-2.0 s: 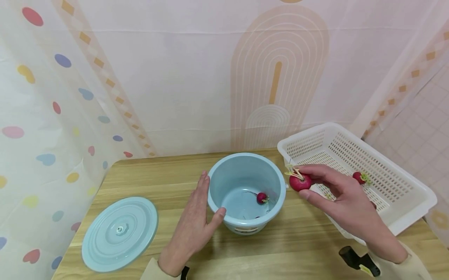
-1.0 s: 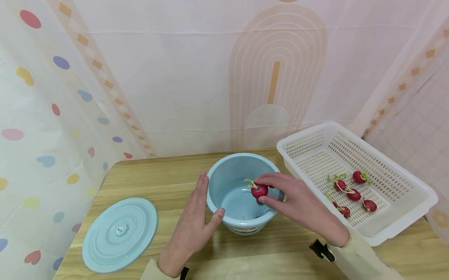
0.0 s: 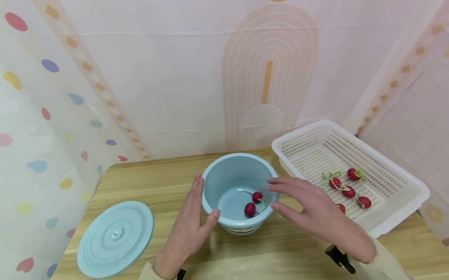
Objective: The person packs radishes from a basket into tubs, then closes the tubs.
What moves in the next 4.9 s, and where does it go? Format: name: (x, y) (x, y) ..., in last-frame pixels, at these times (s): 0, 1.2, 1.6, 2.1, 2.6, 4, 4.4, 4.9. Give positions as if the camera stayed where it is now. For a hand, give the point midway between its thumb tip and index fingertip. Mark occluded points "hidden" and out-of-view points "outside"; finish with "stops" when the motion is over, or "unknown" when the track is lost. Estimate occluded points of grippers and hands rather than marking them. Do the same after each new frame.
red radish with thin root: (340, 208) (340, 208) (340, 208) (340, 208) (340, 209) (344, 188) (339, 184) (325, 185)
right hand: (259, 196) (330, 197) (328, 200) (325, 206) (326, 209) (336, 185) (334, 185) (319, 186)

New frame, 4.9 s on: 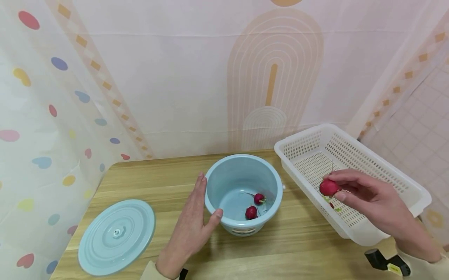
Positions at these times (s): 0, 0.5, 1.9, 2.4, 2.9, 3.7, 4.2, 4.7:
red radish with thin root: (329, 187) (301, 186) (251, 186) (245, 191) (225, 211) stops
right hand: (321, 189) (293, 187) (239, 187) (233, 191) (242, 188) (310, 187) (323, 189) (321, 193)

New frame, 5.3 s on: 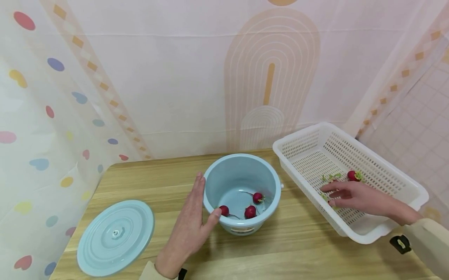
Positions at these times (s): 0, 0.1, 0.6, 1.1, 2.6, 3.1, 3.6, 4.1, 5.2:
red radish with green sprigs: (330, 203) (330, 203) (330, 203) (334, 200) (334, 182) (317, 178) (300, 177) (274, 179) (247, 185)
right hand: (314, 195) (313, 196) (311, 201) (313, 205) (321, 181) (308, 179) (291, 180) (265, 182) (234, 186)

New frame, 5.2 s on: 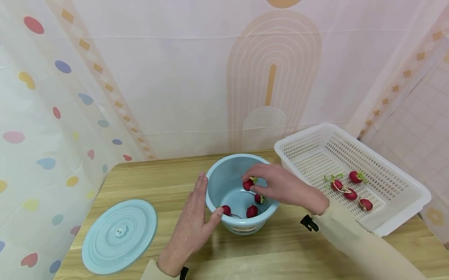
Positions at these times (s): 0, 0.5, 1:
red radish with green sprigs: (249, 184) (241, 194) (241, 194)
right hand: (236, 186) (234, 186) (274, 172)

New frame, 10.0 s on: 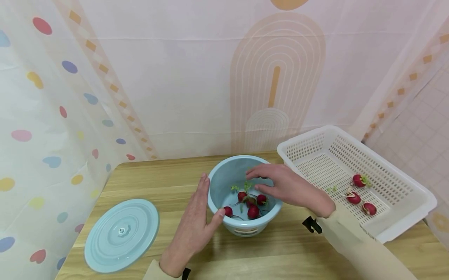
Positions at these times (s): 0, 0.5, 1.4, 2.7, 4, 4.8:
right hand: (240, 184) (255, 184) (318, 183) (350, 185) (336, 195) (337, 196)

